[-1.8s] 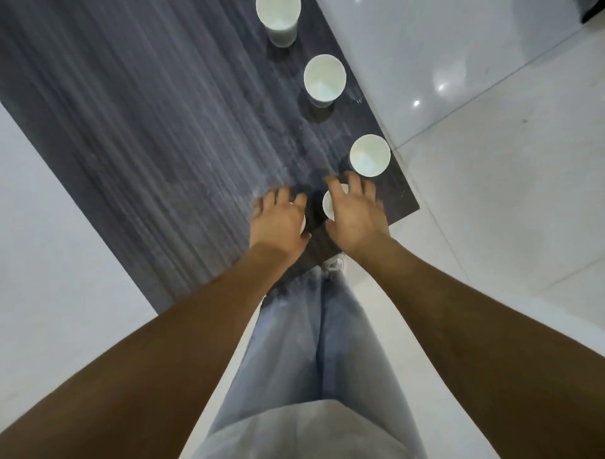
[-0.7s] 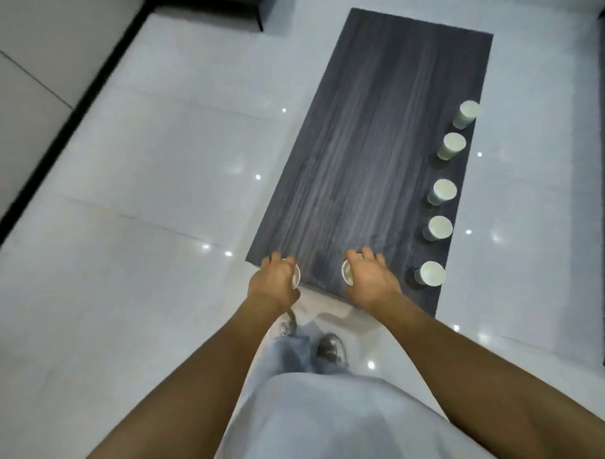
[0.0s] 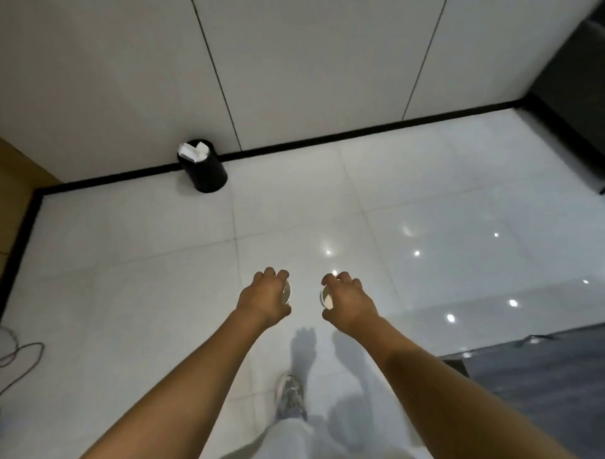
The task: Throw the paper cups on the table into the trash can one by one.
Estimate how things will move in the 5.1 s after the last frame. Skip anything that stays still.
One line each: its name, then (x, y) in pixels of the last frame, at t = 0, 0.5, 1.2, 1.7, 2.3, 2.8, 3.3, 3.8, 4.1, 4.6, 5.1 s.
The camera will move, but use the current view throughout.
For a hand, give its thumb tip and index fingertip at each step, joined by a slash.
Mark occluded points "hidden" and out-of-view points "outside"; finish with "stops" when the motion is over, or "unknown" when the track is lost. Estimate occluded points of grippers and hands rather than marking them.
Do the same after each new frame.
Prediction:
white paper cup: (285, 292) (209, 214) (169, 111) (150, 86) (164, 99) (187, 140) (204, 156) (206, 161) (206, 161) (206, 161) hidden
white paper cup: (327, 297) (258, 212) (207, 101) (180, 74) (177, 87) (192, 130) (206, 151) (208, 152) (208, 152) (208, 152) hidden
left hand: (287, 303)/(286, 272) (211, 218)/(205, 203) (174, 112)/(166, 106) (155, 83)/(144, 81) (167, 92)/(155, 97) (189, 135)/(178, 139) (205, 152)/(196, 156) (194, 145)/(185, 149) (176, 126)/(165, 133) (175, 96)/(170, 107) (271, 134)/(276, 148)
right hand: (329, 309)/(326, 282) (258, 218)/(253, 200) (206, 102)/(202, 94) (180, 73)/(174, 69) (177, 85)/(169, 86) (194, 129)/(186, 129) (205, 149)/(198, 153) (199, 140)/(191, 143) (181, 122)/(171, 127) (164, 94)/(151, 103) (241, 135)/(237, 151)

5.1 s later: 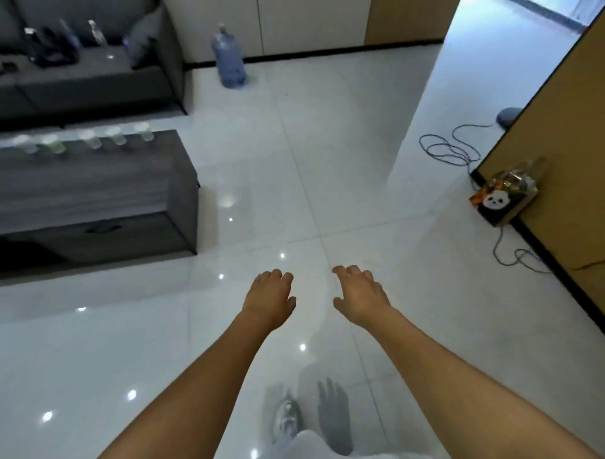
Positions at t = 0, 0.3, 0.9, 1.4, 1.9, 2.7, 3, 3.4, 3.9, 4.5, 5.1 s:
white paper cup: (145, 132) (145, 132) (145, 132) (145, 132) (145, 132) (145, 132) (145, 132) (145, 132) (145, 132) (150, 127) (214, 111)
white paper cup: (116, 135) (116, 135) (116, 135) (116, 135) (116, 135) (116, 135) (116, 135) (116, 135) (116, 135) (133, 130) (191, 119)
left hand: (295, 294)/(288, 278) (235, 241)/(229, 230) (215, 140)/(207, 138) (173, 91)/(167, 92) (164, 61)/(158, 63) (114, 60)/(108, 66) (106, 74)/(98, 81) (110, 89)/(108, 100) (135, 116)/(133, 126) (151, 123)/(145, 132) (215, 107)/(212, 118)
right hand: (338, 295)/(336, 266) (273, 243)/(269, 220) (242, 132)/(236, 121) (199, 84)/(194, 76) (184, 52)/(177, 47) (122, 49)/(109, 49) (104, 64)/(92, 67) (98, 85)/(88, 92) (117, 119)/(108, 127) (136, 123)/(128, 133) (191, 110)/(189, 120)

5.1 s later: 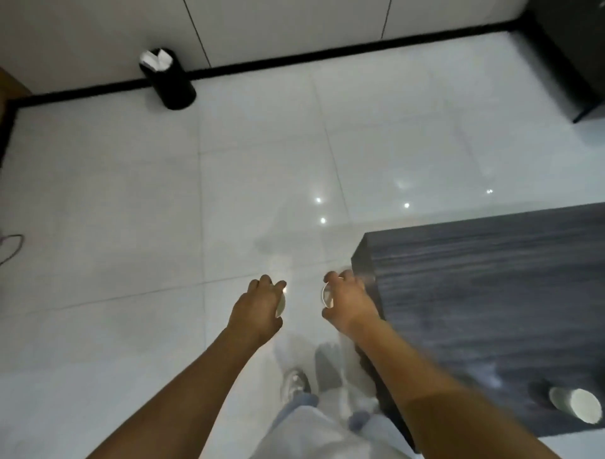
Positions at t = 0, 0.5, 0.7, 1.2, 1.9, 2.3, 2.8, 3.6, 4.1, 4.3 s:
white paper cup: (281, 302) (191, 172) (177, 118) (130, 31) outside outside outside (152, 57) (168, 71) (174, 75)
white paper cup: (328, 295) (252, 166) (233, 110) (180, 23) outside outside outside (156, 50) (174, 69) (178, 73)
left hand: (277, 313)/(283, 278) (193, 180)/(189, 157) (180, 121)/(173, 106) (134, 35)/(123, 24) outside outside outside (152, 51)/(142, 56) (165, 64)/(156, 68) (173, 67)/(163, 72)
right hand: (329, 306)/(327, 280) (250, 173)/(245, 152) (231, 113)/(225, 97) (177, 22)/(172, 10) outside outside outside (153, 43)/(146, 45) (168, 61)/(162, 65) (172, 64)/(165, 69)

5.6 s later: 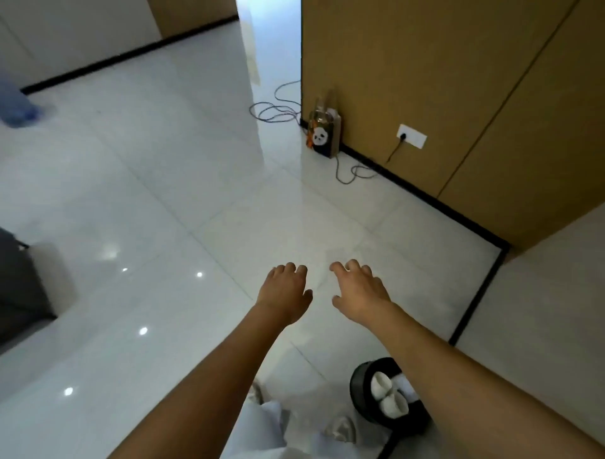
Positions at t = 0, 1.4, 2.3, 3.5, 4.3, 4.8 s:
left hand: (311, 286)/(303, 268) outside outside outside outside outside
right hand: (336, 292)/(332, 264) (10, 139)/(2, 130) outside outside outside outside

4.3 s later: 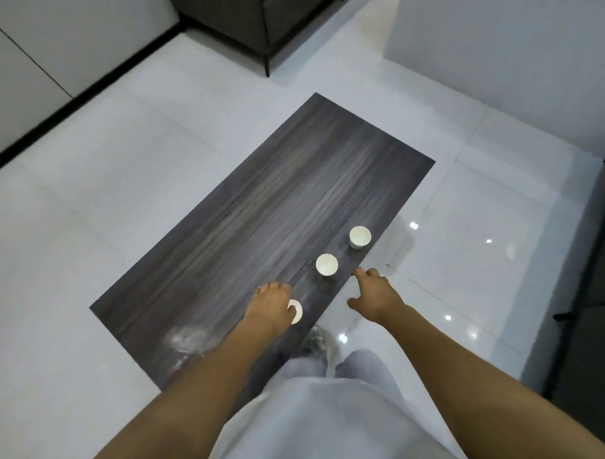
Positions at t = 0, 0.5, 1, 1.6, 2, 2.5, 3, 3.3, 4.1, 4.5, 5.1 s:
white paper cup: (294, 311) (294, 311) (291, 304) (263, 312) (233, 345) outside outside outside outside outside outside
green and white paper cup: (327, 265) (327, 265) (322, 271) (297, 272) (261, 292) outside outside outside outside outside outside
left hand: (292, 304)/(285, 290) (293, 301)/(282, 294) (305, 314)/(291, 298) (268, 315)/(257, 300) (245, 344)/(219, 336) outside outside outside outside outside outside
right hand: (347, 298)/(352, 274) (336, 263)/(329, 244) (324, 278)/(309, 263) (300, 278)/(288, 262) (268, 299)/(247, 284) outside/(105, 456) outside outside outside outside outside

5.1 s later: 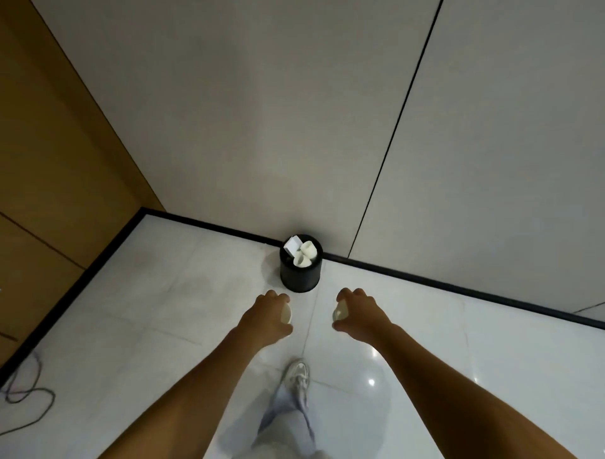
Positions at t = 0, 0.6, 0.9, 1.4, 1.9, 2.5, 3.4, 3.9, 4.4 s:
white paper cup: (285, 313) (293, 207) (295, 192) (285, 209) (294, 247) (301, 257) (316, 216) hidden hidden
green and white paper cup: (340, 311) (330, 204) (320, 184) (303, 197) (301, 241) (308, 256) (322, 209) hidden hidden
left hand: (293, 322)/(288, 295) (300, 216)/(289, 207) (302, 200)/(287, 197) (293, 213)/(279, 214) (298, 247)/(286, 247) (304, 255)/(293, 254) (280, 273)/(263, 286) outside outside
right hand: (335, 323)/(339, 298) (327, 209)/(326, 197) (321, 190)/(314, 181) (303, 201)/(297, 195) (301, 243)/(295, 238) (308, 254)/(298, 251) (276, 256)/(255, 263) outside outside

